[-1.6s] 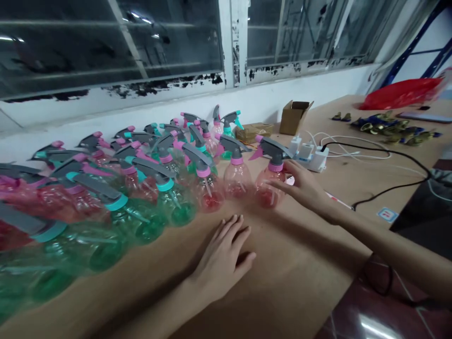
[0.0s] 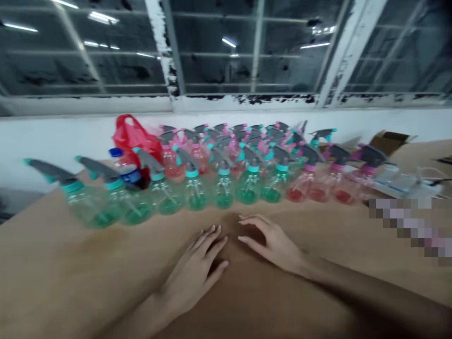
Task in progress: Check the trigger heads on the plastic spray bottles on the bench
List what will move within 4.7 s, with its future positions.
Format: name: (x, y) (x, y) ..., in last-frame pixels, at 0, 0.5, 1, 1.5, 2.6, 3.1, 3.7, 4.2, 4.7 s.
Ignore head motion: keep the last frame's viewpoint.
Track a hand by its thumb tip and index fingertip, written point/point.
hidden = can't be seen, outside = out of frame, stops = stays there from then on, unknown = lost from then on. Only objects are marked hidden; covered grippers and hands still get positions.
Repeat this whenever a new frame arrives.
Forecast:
green spray bottle with grey trigger head: (82, 198) (82, 198) (78, 209) (38, 266) (260, 230) (253, 213) (255, 210) stops
left hand: (225, 262)/(227, 240) (84, 250)/(83, 239) (100, 211)/(84, 202) (81, 263)/(69, 244) (274, 271)/(254, 214) (237, 256)/(232, 222) stops
right hand: (244, 238)/(240, 226) (125, 259)/(117, 246) (95, 259)/(87, 251) (109, 293)/(123, 253) (243, 208)/(238, 201) (243, 202)/(235, 194) (241, 204)/(236, 194) (244, 199)/(242, 205) (245, 201)/(238, 194)

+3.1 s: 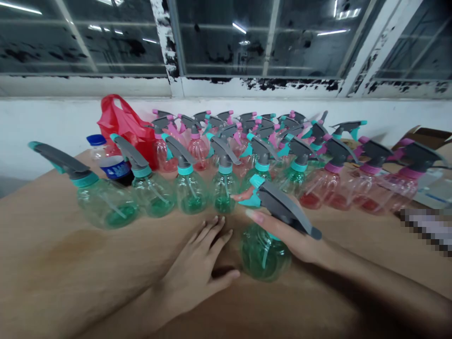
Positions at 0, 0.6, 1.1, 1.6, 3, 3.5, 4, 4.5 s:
right hand: (250, 216)/(240, 202) (247, 217)/(240, 202) (252, 212)/(248, 219) (253, 214)/(243, 202) (253, 217)/(244, 206) (253, 216)/(247, 209) (255, 216)/(244, 204) (255, 216)/(245, 204)

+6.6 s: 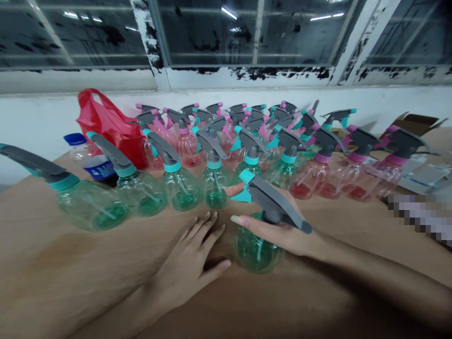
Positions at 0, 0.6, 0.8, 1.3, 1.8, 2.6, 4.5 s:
green spray bottle with grey trigger head: (259, 231) (259, 230) (259, 230) (259, 229) (259, 228) (260, 230) (21, 219)
right hand: (236, 223)/(231, 194) (237, 214)/(235, 199) (238, 213)/(233, 195) (239, 214)/(234, 194) (237, 217)/(233, 195) (238, 218)/(232, 194) unknown

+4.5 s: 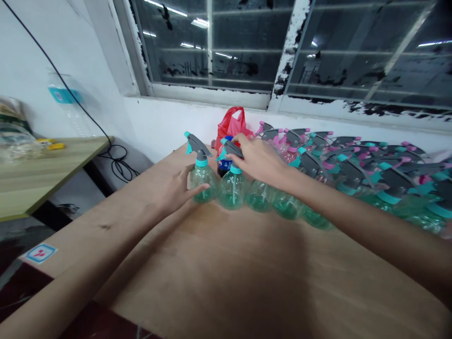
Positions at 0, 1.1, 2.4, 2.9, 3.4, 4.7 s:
green spray bottle with grey trigger head: hidden (320, 271) (443, 258) (449, 255) outside outside
left hand: (207, 185)/(201, 167) (320, 297)/(289, 246) (360, 295)/(345, 247) (355, 291)/(339, 248) stops

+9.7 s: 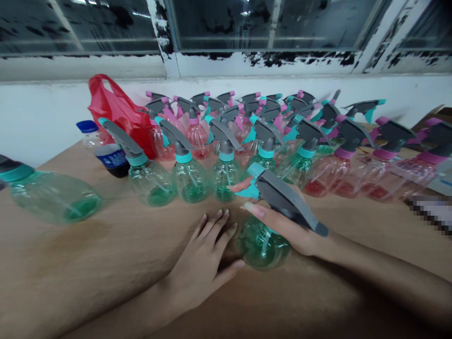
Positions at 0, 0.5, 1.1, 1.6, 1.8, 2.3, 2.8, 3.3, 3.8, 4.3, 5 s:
green spray bottle with grey trigger head: (266, 226) (265, 226) (266, 226) (266, 226) (266, 226) (266, 226) (267, 227) (266, 230) (238, 250) (94, 308) (92, 191)
left hand: (242, 262)/(239, 227) (241, 262)/(238, 227) (242, 263)/(238, 227) (241, 262)/(238, 227) (242, 262)/(238, 227) (241, 262)/(237, 227) (242, 262)/(238, 227) (245, 279)/(242, 226) (250, 303)/(226, 229) (122, 316)/(98, 269) (99, 203)/(83, 187)
right hand: (246, 210)/(239, 195) (246, 211)/(241, 197) (247, 210)/(240, 194) (247, 210)/(239, 194) (246, 209)/(239, 194) (247, 210)/(240, 195) (247, 208)/(247, 202) (246, 218)/(238, 197) (212, 237)/(203, 206) outside/(38, 251) (109, 147)/(127, 126)

